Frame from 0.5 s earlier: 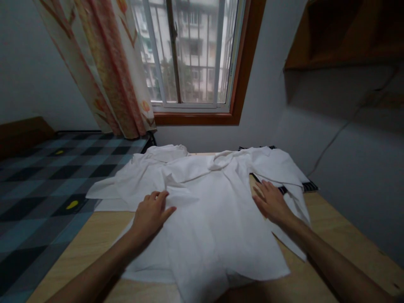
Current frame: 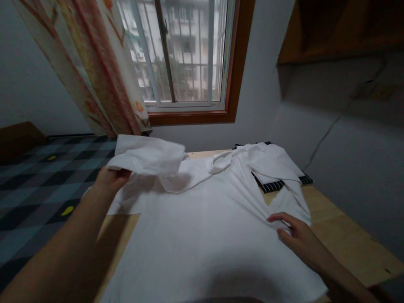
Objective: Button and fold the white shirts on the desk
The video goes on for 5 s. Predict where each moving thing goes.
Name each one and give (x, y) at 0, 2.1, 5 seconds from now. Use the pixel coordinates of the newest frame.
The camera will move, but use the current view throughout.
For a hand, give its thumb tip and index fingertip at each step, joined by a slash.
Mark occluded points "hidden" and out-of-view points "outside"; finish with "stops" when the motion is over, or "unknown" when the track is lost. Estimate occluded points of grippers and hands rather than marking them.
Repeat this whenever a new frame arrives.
white long-sleeved shirt: (208, 215) (221, 215) (212, 218)
left hand: (125, 161)/(128, 159) (221, 263)/(226, 226) (170, 193)/(172, 191)
right hand: (278, 231)/(266, 222) (337, 197)/(335, 194) (248, 191)/(236, 190)

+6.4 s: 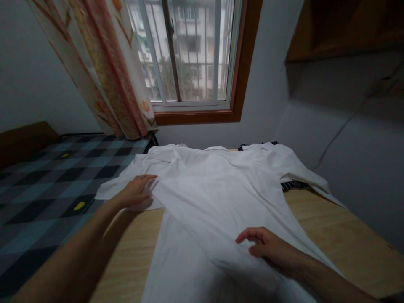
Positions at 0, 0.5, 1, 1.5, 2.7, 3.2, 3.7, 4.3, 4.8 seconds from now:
left hand: (150, 189)/(157, 177) (186, 185)/(185, 173) (212, 211)/(211, 191) (210, 206)/(207, 187) (200, 185)/(194, 172) (199, 185)/(194, 173) (201, 190)/(201, 186) (204, 171)/(212, 179) (206, 185)/(206, 189)
right hand: (252, 257)/(239, 242) (258, 253)/(242, 241) (216, 277)/(207, 234) outside/(218, 262) (321, 175)/(305, 174) (321, 146)/(324, 139) (265, 193)/(253, 185) (260, 197)/(266, 172) (283, 170)/(281, 164)

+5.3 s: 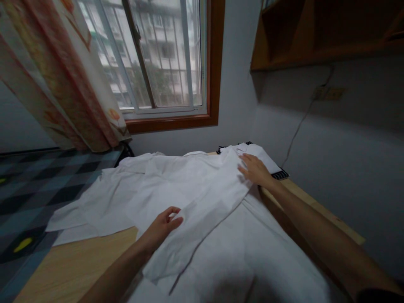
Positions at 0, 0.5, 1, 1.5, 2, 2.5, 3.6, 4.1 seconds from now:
white long-sleeved shirt: (205, 219) (204, 218) (201, 214) (201, 211) (202, 213) (201, 212) (200, 214) (202, 221)
left hand: (185, 217)/(182, 215) (178, 226)/(175, 219) (177, 229)/(177, 219) (169, 218)/(173, 214) (168, 224)/(170, 223) (188, 245)/(194, 220) unknown
right hand: (241, 168)/(240, 158) (237, 176)/(240, 168) (233, 159)/(230, 157) (233, 156)/(232, 151) (224, 170)/(229, 161) (206, 190)/(210, 176) (204, 220)/(202, 199) (235, 214)/(231, 195)

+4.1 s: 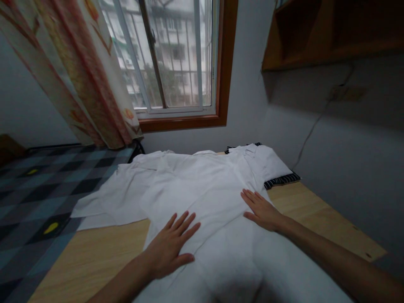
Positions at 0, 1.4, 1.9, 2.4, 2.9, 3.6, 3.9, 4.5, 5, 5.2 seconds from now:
white long-sleeved shirt: (210, 217) (208, 216) (226, 220) (234, 220) (231, 222) (228, 222) (227, 217) (224, 210) (225, 216) (224, 216)
left hand: (193, 261)/(201, 226) (164, 171)/(157, 174) unknown

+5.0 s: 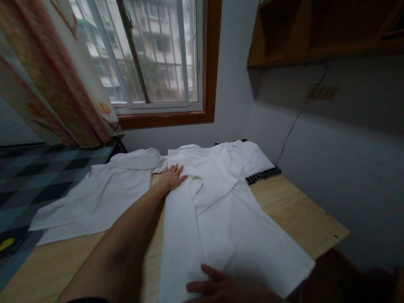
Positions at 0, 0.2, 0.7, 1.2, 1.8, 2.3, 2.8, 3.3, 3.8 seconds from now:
white long-sleeved shirt: (211, 215) (211, 214) (214, 215) (215, 213) (216, 212) (197, 219) (196, 219) (197, 212) (197, 204)
left hand: (186, 175)/(182, 167) (187, 175)/(187, 171) (242, 197)/(246, 190) (240, 169)/(235, 163) (228, 162)/(226, 159) (186, 178)/(185, 171) (194, 185)/(192, 172) (202, 205)/(196, 186) (202, 208)/(196, 188)
right hand: outside (247, 275)/(238, 256) (290, 259)/(289, 263) (291, 256)/(295, 250) (296, 254)/(298, 261) unknown

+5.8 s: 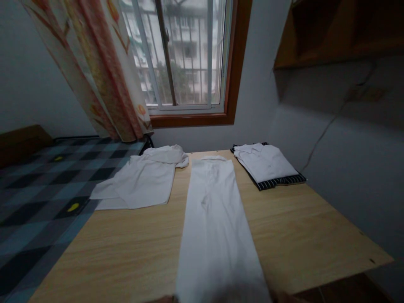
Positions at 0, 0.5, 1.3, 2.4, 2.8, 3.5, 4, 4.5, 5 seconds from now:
white long-sleeved shirt: (218, 205) (222, 201) (220, 206) (215, 208) (213, 208) (215, 203) (220, 163) (219, 190) (215, 188)

